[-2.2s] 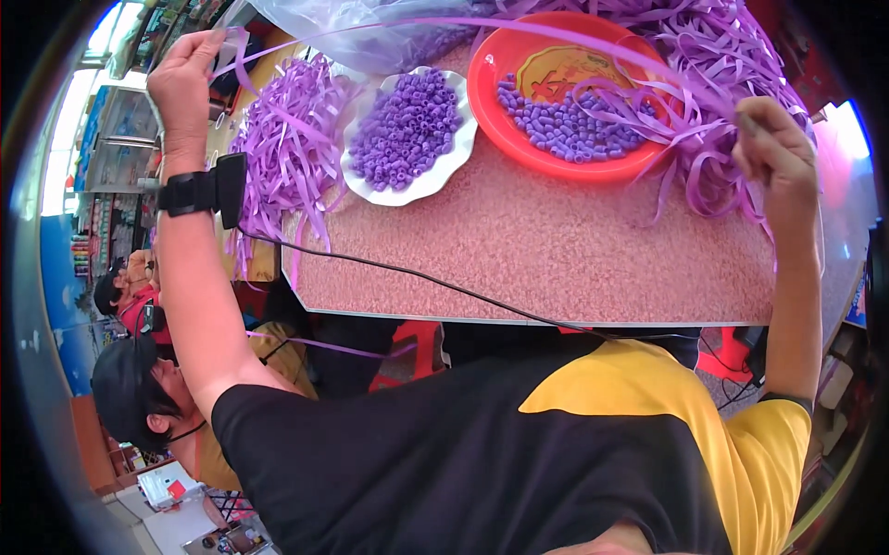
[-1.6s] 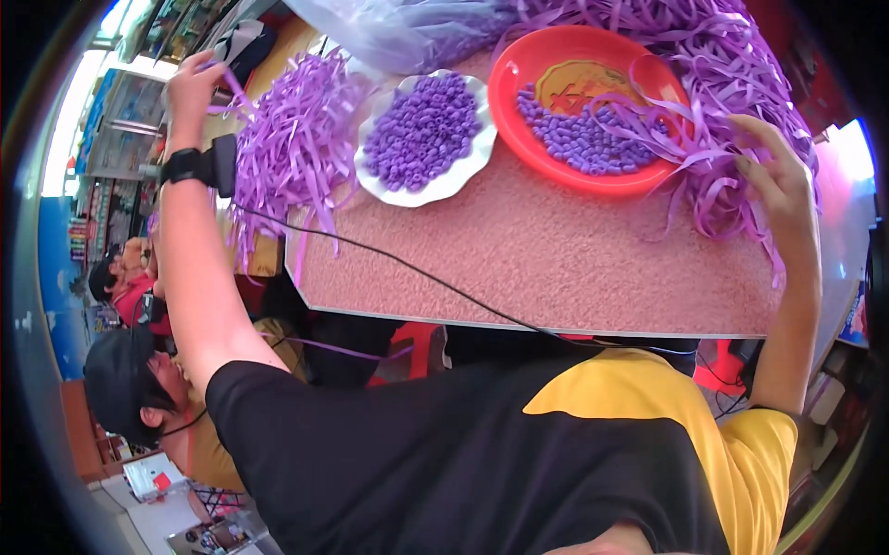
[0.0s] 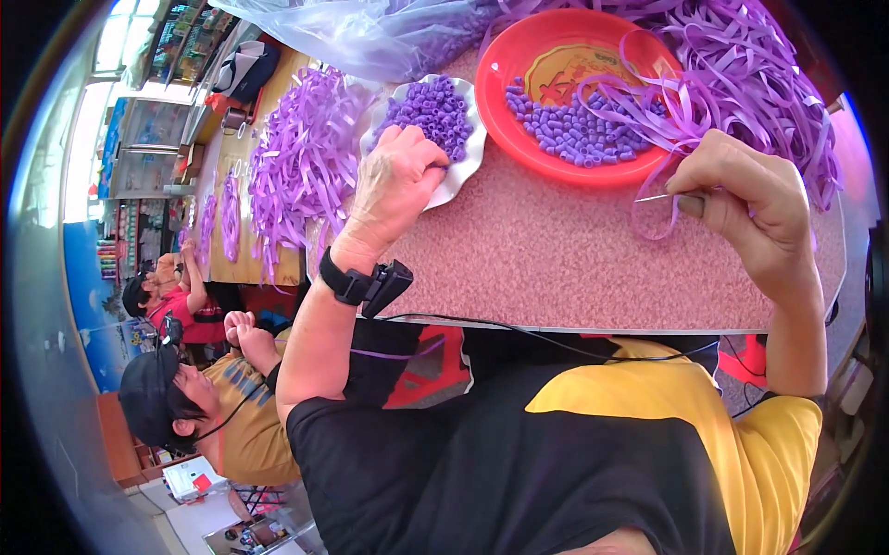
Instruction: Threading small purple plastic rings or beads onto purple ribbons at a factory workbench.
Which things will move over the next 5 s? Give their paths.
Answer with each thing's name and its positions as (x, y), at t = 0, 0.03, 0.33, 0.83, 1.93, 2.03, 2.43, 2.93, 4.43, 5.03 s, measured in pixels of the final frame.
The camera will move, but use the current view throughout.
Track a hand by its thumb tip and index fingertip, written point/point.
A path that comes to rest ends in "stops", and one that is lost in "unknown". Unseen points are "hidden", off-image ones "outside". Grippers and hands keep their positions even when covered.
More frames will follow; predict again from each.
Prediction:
thin metal needle: (656, 197) (654, 195) (652, 186) (593, 206) (599, 198) (596, 201) (603, 205) (613, 193) (607, 179) (610, 171)
small purple bead: hidden hidden hidden (550, 203) (580, 200) (578, 198) (590, 206) hidden hidden hidden
small purple bead: hidden hidden hidden hidden hidden hidden hidden hidden (575, 173) (617, 176)
left hand: (437, 170)/(440, 166) (437, 171)/(440, 167) (437, 171)/(436, 170) (541, 208)/(542, 199) (582, 213)/(576, 188) (582, 213)/(574, 189) (591, 217)/(582, 198) (515, 214)/(504, 188) (553, 177)/(574, 152) (587, 189)/(597, 162)
right hand: (689, 205)/(687, 187) (690, 203)/(686, 187) (695, 189)/(686, 181) (649, 208)/(623, 192) (642, 203)/(614, 188) (641, 203)/(613, 190) (637, 206)/(612, 195) (636, 208)/(628, 191) (645, 193)/(616, 174) (647, 185)/(627, 144)

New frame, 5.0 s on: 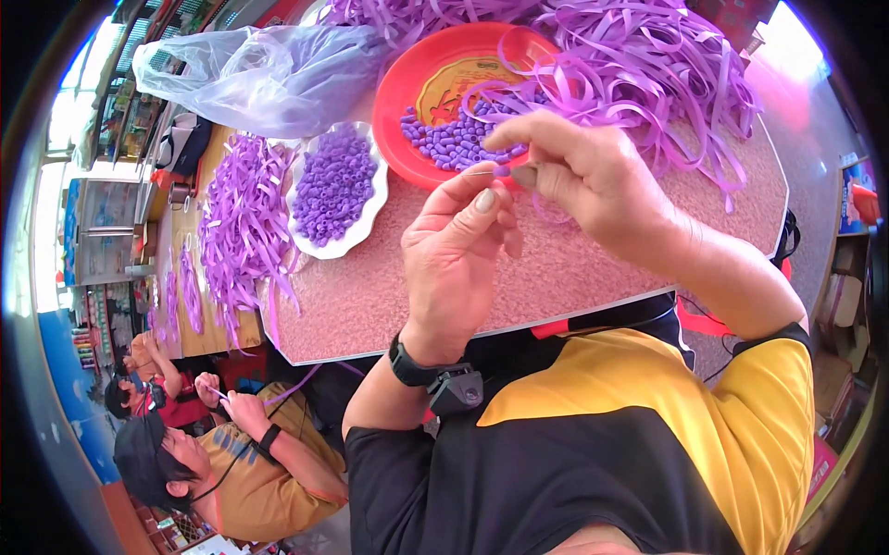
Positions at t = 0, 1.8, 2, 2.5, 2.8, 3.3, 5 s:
thin metal needle: (493, 169) hidden hidden hidden hidden hidden (500, 187)
purple ribbon: hidden (576, 88) (530, 159) (535, 162) (489, 175) (578, 132) hidden
left hand: (477, 192)/(484, 165) (434, 244)/(446, 239) (473, 195)/(460, 154) (485, 225)/(500, 227) (369, 221)/(406, 233) (441, 178)/(458, 146) unknown
right hand: (533, 171)/(503, 139) (644, 13)/(625, 2) (559, 118)/(533, 101) (599, 92)/(574, 76) (619, 123)/(603, 114) (635, 119)/(608, 108) (547, 177)/(522, 168)

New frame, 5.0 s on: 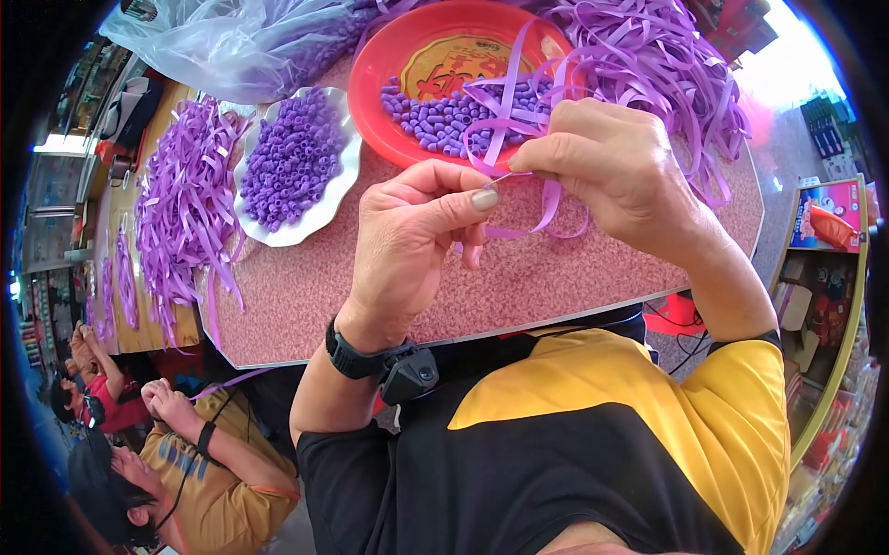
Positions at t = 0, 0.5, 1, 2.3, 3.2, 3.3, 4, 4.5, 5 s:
purple ribbon: hidden (545, 220) (540, 222) (531, 224) (535, 209) (586, 213) (265, 112) (124, 197) hidden
right hand: (554, 171)/(534, 159) (560, 173)/(538, 157) (566, 178)/(540, 161) (551, 186)/(537, 164) (661, 223)/(647, 200) (737, 204)/(718, 165) (581, 107)/(559, 109) (673, 90)/(655, 76) (604, 91)/(586, 76)

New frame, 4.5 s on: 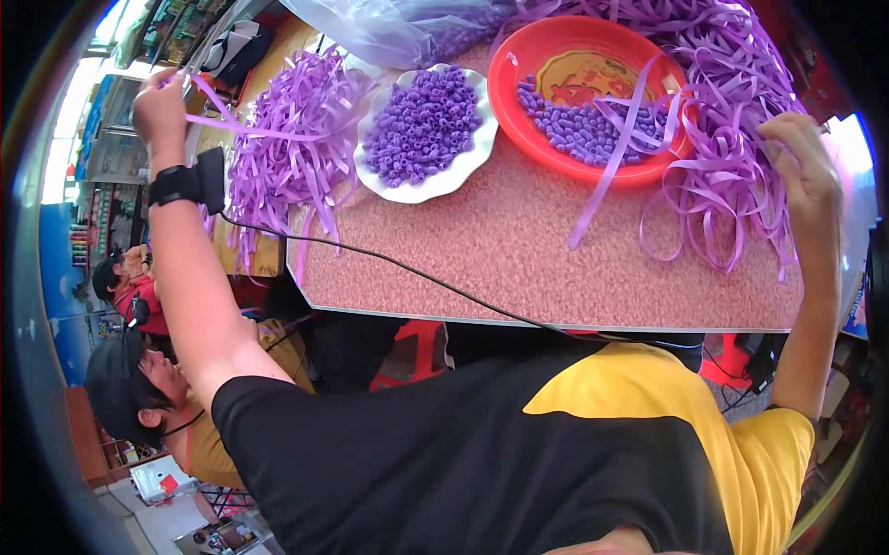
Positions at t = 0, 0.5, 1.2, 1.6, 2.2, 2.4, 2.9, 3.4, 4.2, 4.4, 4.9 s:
thin metal needle: hidden hidden hidden hidden (647, 149) (645, 151) (638, 147) (623, 153) (629, 161) (629, 164) (617, 150)
small purple bead: hidden hidden hidden (575, 110) (611, 137) (610, 138) (621, 139) (641, 158) (638, 158) stops
left hand: (171, 78)/(164, 76) (503, 93)/(507, 86) (522, 106)/(531, 105) (567, 97)/(579, 93) (596, 127)/(608, 110) (594, 128)/(606, 110) (606, 136)/(620, 127) (572, 117)/(603, 104) (622, 161)/(618, 92) (631, 164)/(623, 88) (631, 165)/(613, 91)
right hand: (766, 147)/(753, 131) (711, 135)/(699, 119) (698, 153)/(691, 140) (695, 155)/(683, 137) (676, 160)/(669, 147) (675, 161)/(668, 149) (673, 162)/(664, 148) (669, 163)/(660, 152) (667, 176)/(665, 170) (662, 180)/(661, 174) (651, 170)/(650, 161)

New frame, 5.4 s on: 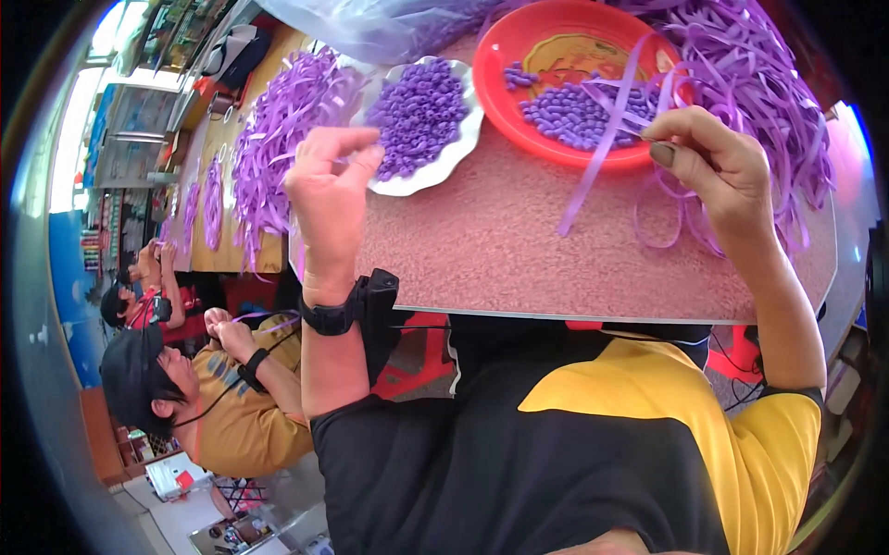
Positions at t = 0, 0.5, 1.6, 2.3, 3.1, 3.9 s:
thin metal needle: (632, 133) (624, 146) (632, 158) (627, 167) (611, 145) (611, 145)
left hand: (377, 148)/(378, 135) (412, 165)/(419, 158) (431, 147)/(435, 138) (444, 143)/(446, 139) (548, 123)/(569, 117) (560, 129)/(575, 123)
right hand: (659, 153)/(652, 140) (656, 156)/(646, 142) (672, 169)/(660, 154) (670, 170)/(655, 157) (657, 158)/(640, 142) (654, 156)/(639, 141)

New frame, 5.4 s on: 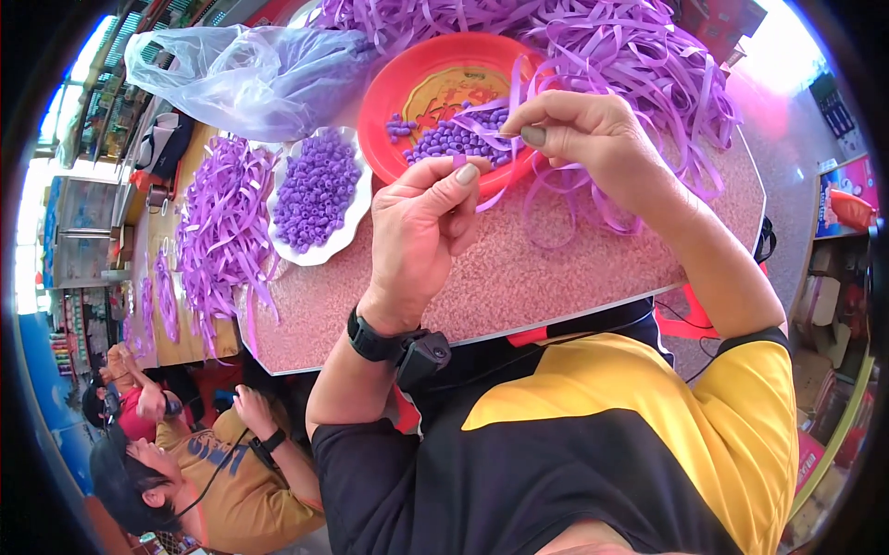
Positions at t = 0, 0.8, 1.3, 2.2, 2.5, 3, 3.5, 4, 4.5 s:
purple ribbon: (497, 194) (508, 143) (504, 142) (501, 138) (511, 130) (522, 127) (510, 123) (508, 126) (502, 134)
left hand: (466, 169)/(481, 165) (481, 193)/(500, 198) (483, 192)/(497, 195) (484, 190)/(487, 186) (473, 177)/(476, 179) (469, 166)/(478, 167) (464, 174)/(471, 175) (463, 173)/(471, 171) (464, 176)/(467, 177)
right hand: (526, 140)/(508, 132) (535, 166)/(510, 161) (530, 171)/(508, 164) (535, 164)/(513, 155) (603, 207)/(544, 135) (589, 291)/(593, 224) (697, 357)/(723, 322) (562, 262)/(528, 214) (548, 141)/(531, 122)

